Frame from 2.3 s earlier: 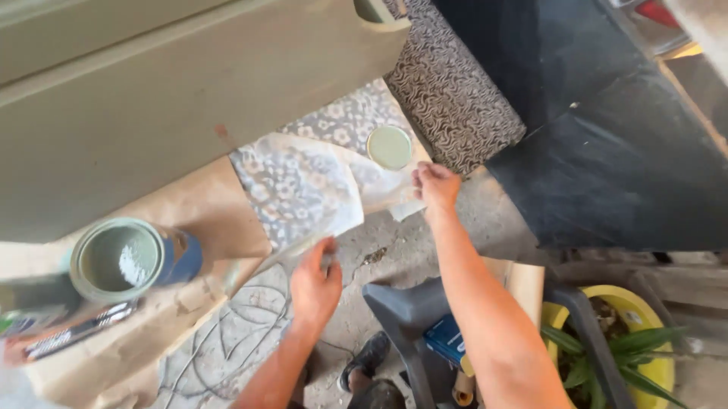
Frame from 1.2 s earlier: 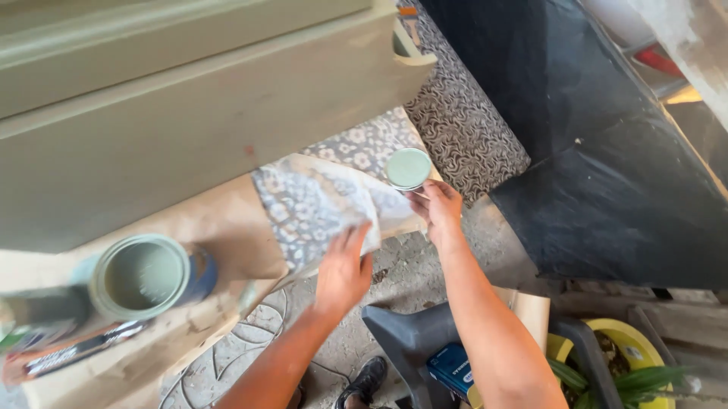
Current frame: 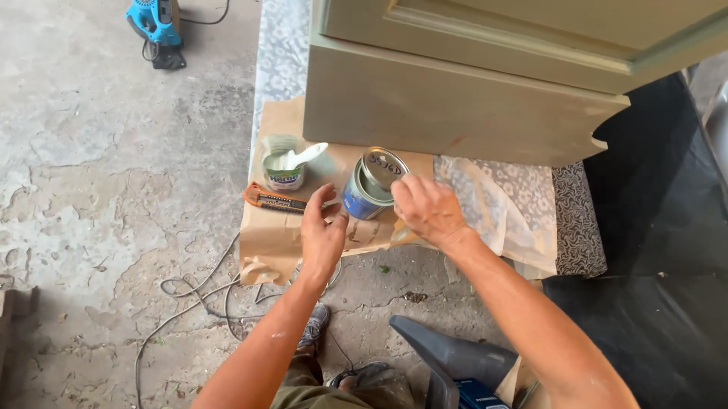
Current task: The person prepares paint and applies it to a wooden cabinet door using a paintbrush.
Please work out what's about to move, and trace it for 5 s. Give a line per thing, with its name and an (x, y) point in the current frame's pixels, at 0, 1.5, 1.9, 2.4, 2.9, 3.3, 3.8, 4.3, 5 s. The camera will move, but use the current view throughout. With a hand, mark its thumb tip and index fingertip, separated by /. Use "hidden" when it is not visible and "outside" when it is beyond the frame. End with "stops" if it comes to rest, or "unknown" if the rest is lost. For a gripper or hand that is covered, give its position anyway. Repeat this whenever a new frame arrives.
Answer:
round metal paint can lid: (384, 169) (381, 181) (381, 181) (367, 184) (376, 184) (367, 184) (372, 183) (548, 279) outside
blue paint can: (366, 193) (375, 192) (375, 192) (367, 198) (370, 189) (363, 189) (362, 192) (552, 278) outside
left hand: (341, 218)/(329, 184) (372, 178)/(346, 155) (370, 178)/(341, 155) (372, 184)/(343, 158) (378, 190)/(338, 164) (372, 187)/(335, 167) (353, 224)/(338, 197) (467, 288)/(467, 266) outside/(510, 398)
right hand: (400, 193)/(404, 192) (389, 178)/(393, 165) (399, 133)/(405, 142) (370, 141)/(377, 161) (372, 121)/(386, 137) (356, 142)/(361, 152) (367, 214)/(361, 145) (520, 305)/(560, 244) outside

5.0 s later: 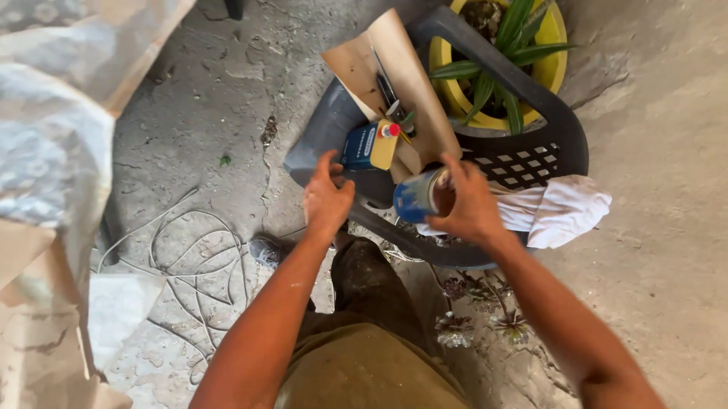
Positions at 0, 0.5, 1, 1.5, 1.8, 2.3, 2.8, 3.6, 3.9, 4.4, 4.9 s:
round metal paint can lid: (444, 194) (403, 184) (401, 168) hidden hidden hidden hidden hidden hidden hidden hidden
blue paint can: (424, 197) (384, 191) (384, 179) (396, 180) stops
left hand: (351, 185)/(336, 153) (340, 193)/(321, 161) (338, 206)/(328, 183) (336, 278)/(330, 242) (183, 380)/(175, 363) outside outside outside outside outside unknown
right hand: (430, 223)/(446, 154) (385, 197)/(420, 157) (382, 190)/(414, 148) (402, 199)/(404, 186) (229, 291)/(226, 273) outside outside outside outside unknown

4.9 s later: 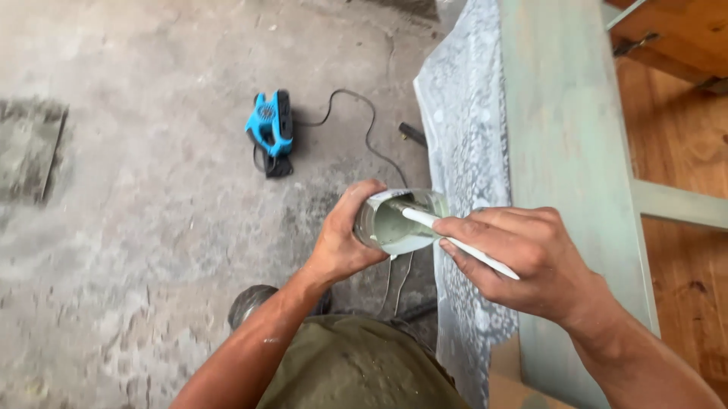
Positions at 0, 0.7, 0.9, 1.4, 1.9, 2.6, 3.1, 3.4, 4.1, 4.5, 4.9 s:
cut plastic bottle paint cup: (400, 222) (388, 131) (405, 126) (408, 134) (437, 150) (418, 125) (426, 118) (427, 118) (434, 117) (429, 113) (424, 101)
white-handled paintbrush: (446, 231) (403, 90) (414, 81) (438, 78) (486, 95) (442, 47) (455, 42) (457, 41) (463, 40) (473, 25) (446, 10)
left hand: (396, 243)/(382, 186) (358, 120)/(378, 60) (370, 115)/(393, 57) (400, 134)/(424, 76) (422, 136)/(457, 86) (394, 92)/(439, 61) (402, 81)/(442, 54) (407, 84)/(449, 51) (408, 83)/(447, 54) (401, 77)/(443, 52) (391, 60)/(437, 39)
right hand: (445, 237)/(434, 220) (390, 57)/(389, 36) (397, 46)/(401, 26) (442, 44)/(434, 34) (492, 63)/(490, 45) (440, 15)/(442, 14) (450, 10)/(452, 4) (459, 2)/(459, 4) (464, 7)/(463, 6) outside outside

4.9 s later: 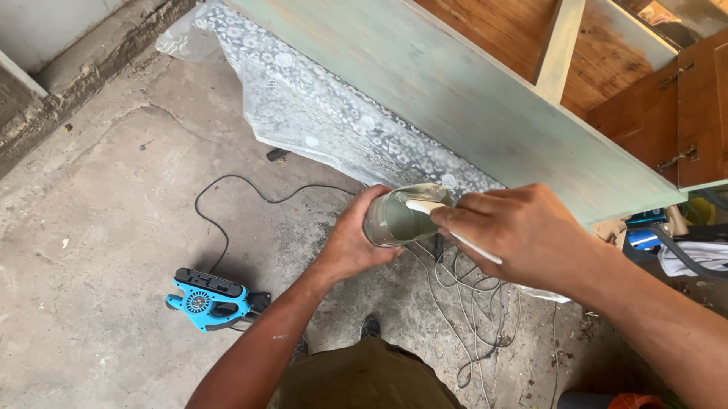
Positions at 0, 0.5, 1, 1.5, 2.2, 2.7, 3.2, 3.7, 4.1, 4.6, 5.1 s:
cut plastic bottle paint cup: (404, 216) (399, 208) (409, 169) (416, 135) (413, 54) (505, 41) (567, 37) (560, 20) (546, 13) (480, 17) outside
white-handled paintbrush: (444, 222) (445, 213) (458, 145) (462, 101) outside outside outside outside outside outside outside
left hand: (398, 256)/(388, 192) (401, 251)/(379, 187) (420, 203)/(394, 147) (433, 165)/(401, 116) (408, 83)/(400, 34) (492, 66)/(490, 23) (563, 63)/(557, 18) (555, 45)/(547, 5) (544, 38)/outside (492, 44)/(463, 6) (392, 23)/outside
right hand: (445, 229)/(446, 231) (445, 224)/(435, 216) (460, 148)/(452, 138) (467, 102)/(456, 94) (450, 2)/outside outside outside outside outside outside outside

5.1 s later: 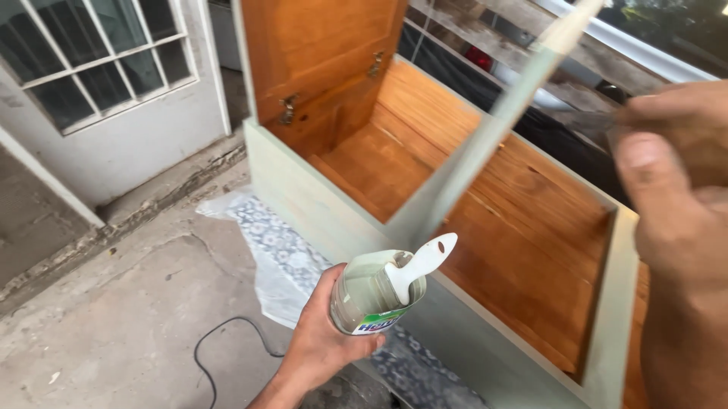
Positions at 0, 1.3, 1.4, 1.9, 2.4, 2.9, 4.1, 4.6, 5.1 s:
cut plastic bottle paint cup: (375, 293) (222, 149) (218, 140) (206, 126) (213, 124) (228, 138) (262, 117) (273, 82) (279, 65)
white-handled paintbrush: (414, 268) (257, 136) (251, 127) (238, 115) (199, 122) (209, 132) (246, 113) (265, 77) outside
green paneled cabinet door: (506, 114) (545, 164) stops
green paneled cabinet door: (324, 43) (287, 19) (287, 24) (305, 47) (337, 32) (388, 115) (386, 136) (380, 130) (380, 130)
left hand: (382, 338)/(360, 271) (204, 176)/(222, 136) (196, 165)/(218, 126) (178, 143)/(216, 115) (184, 141)/(222, 113) (205, 153)/(239, 126) (239, 130)/(269, 108) (237, 89)/(282, 75) (254, 76)/(286, 56)
right hand: (635, 138)/(637, 110) outside outside outside outside (375, 136)/(418, 136) (374, 171)/(416, 187) (295, 63)/(338, 45) outside

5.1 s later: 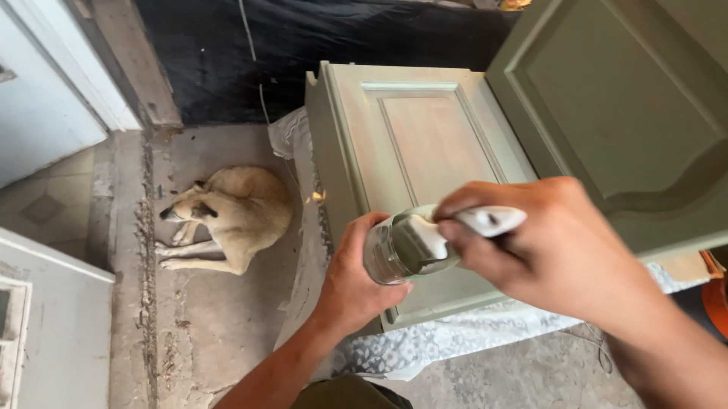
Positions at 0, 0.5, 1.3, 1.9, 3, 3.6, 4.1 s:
cut plastic bottle paint cup: (409, 244) (397, 213) (317, 139) (366, 106) (378, 82) (352, 85) (362, 92)
white-handled paintbrush: (455, 229) (424, 196) (318, 90) (409, 13) (552, 48) (489, 60) (583, 195)
left hand: (409, 287)/(389, 221) (389, 244)/(373, 186) (307, 165)/(309, 113) (348, 130)/(351, 86) (368, 102)/(369, 68) (350, 107)/(343, 63) (358, 115)/(358, 66)
right hand: (446, 230)/(437, 224) (422, 205)/(426, 197) (324, 93)/(323, 93) (395, 21)/(392, 26) (568, 34)/(571, 42) (497, 57)/(495, 63) (594, 190)/(594, 193)

